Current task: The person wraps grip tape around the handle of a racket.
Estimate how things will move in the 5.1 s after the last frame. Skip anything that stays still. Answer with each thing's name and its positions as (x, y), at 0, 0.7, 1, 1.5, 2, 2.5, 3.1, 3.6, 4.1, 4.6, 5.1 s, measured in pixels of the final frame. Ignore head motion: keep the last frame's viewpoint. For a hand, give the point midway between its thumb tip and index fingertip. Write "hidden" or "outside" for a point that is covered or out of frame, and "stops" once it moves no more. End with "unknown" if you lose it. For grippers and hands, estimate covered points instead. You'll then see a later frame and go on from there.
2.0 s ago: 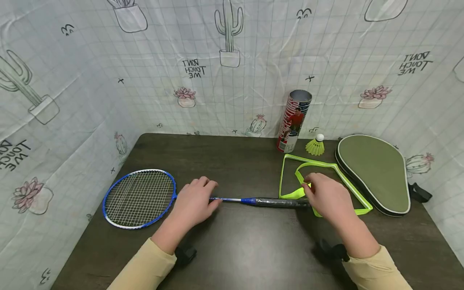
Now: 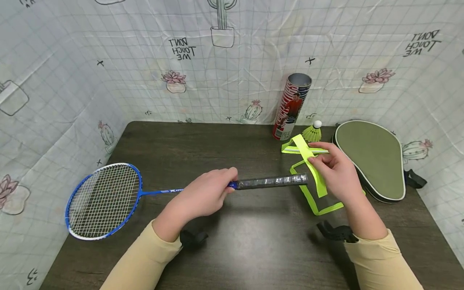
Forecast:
blue and white badminton racket: (173, 191) (158, 180) (156, 179) (157, 180) (159, 182) (166, 179) (166, 179) (168, 179) (168, 181) (171, 185) (174, 184)
neon yellow grip tape: (310, 161) (311, 175) (307, 193) (294, 207) (268, 195) (253, 194) (254, 206) (257, 201) stops
left hand: (242, 189) (235, 180) (235, 177) (236, 178) (241, 178) (247, 179) (248, 177) (249, 177) (250, 178) (254, 178) (253, 176)
right hand: (315, 155) (321, 174) (325, 193) (298, 209) (268, 195) (262, 185) (261, 193) (260, 190) (255, 182) (258, 179) (260, 180)

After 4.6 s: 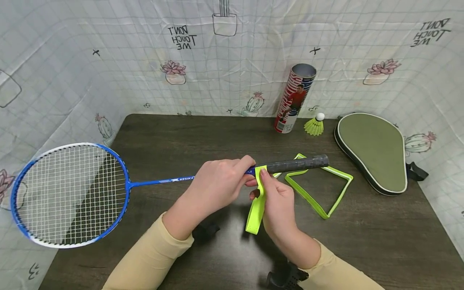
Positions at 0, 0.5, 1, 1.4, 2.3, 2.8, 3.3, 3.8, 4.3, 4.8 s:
blue and white badminton racket: (174, 180) (177, 178) (176, 179) (173, 177) (173, 183) (175, 170) (175, 175) (169, 181) (171, 187) (171, 187)

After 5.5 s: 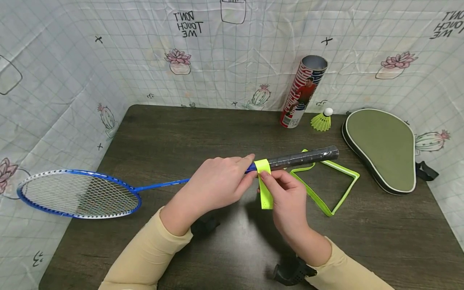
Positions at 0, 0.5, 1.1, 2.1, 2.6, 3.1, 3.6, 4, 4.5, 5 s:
blue and white badminton racket: (177, 183) (177, 185) (177, 186) (181, 178) (179, 173) (176, 176) (173, 180) (174, 176) (172, 178) (171, 181)
neon yellow grip tape: (265, 185) (264, 185) (264, 185) (271, 182) (271, 171) (266, 170) stops
right hand: (267, 175) (267, 175) (268, 175) (274, 166) (269, 176) (265, 176) (266, 173) (268, 176) (268, 175) (271, 171)

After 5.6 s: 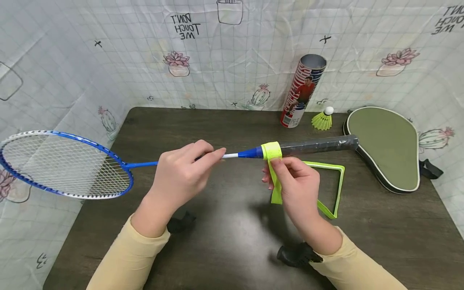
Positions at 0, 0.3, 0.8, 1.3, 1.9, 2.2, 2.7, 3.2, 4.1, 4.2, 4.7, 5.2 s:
blue and white badminton racket: (173, 162) (171, 162) (167, 164) (169, 168) (167, 167) (165, 163) (163, 165) (163, 165) (157, 165) stops
left hand: (231, 155) (230, 155) (227, 158) (227, 162) (226, 162) (226, 156) (225, 159) (225, 158) (219, 160) stops

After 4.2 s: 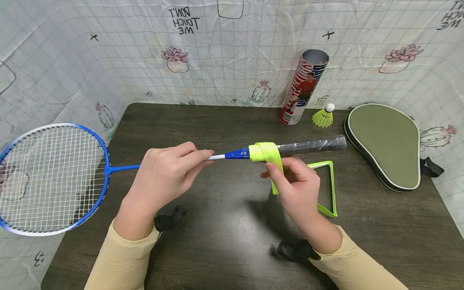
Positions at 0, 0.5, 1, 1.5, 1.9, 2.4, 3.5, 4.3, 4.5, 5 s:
blue and white badminton racket: (155, 164) (154, 161) (155, 164) (151, 158) (152, 161) (151, 162) (148, 157) (147, 157) (141, 157) (140, 157)
left hand: (220, 158) (221, 155) (219, 157) (216, 151) (216, 156) (216, 156) (215, 152) (212, 155) (210, 152) (209, 152)
right hand: (274, 166) (275, 165) (278, 166) (274, 167) (273, 167) (276, 167) (276, 168) (274, 172) (270, 176) (269, 173)

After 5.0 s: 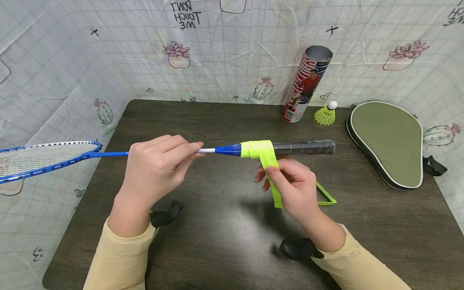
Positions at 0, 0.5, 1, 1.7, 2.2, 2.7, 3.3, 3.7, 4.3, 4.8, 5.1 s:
blue and white badminton racket: (141, 153) (148, 156) (151, 160) (154, 162) (158, 160) (154, 153) (148, 155) stops
neon yellow grip tape: (265, 155) (271, 156) (273, 155) (274, 156) (279, 154) (277, 151) (273, 150) (271, 151) (274, 150) stops
left hand: (211, 149) (216, 152) (219, 155) (221, 159) (220, 155) (216, 149) (213, 150) (213, 152) (217, 151) (216, 146) (213, 151)
right hand: (271, 171) (276, 167) (281, 166) (283, 166) (288, 164) (286, 164) (282, 167) (281, 165) (284, 163) (286, 162) (288, 164)

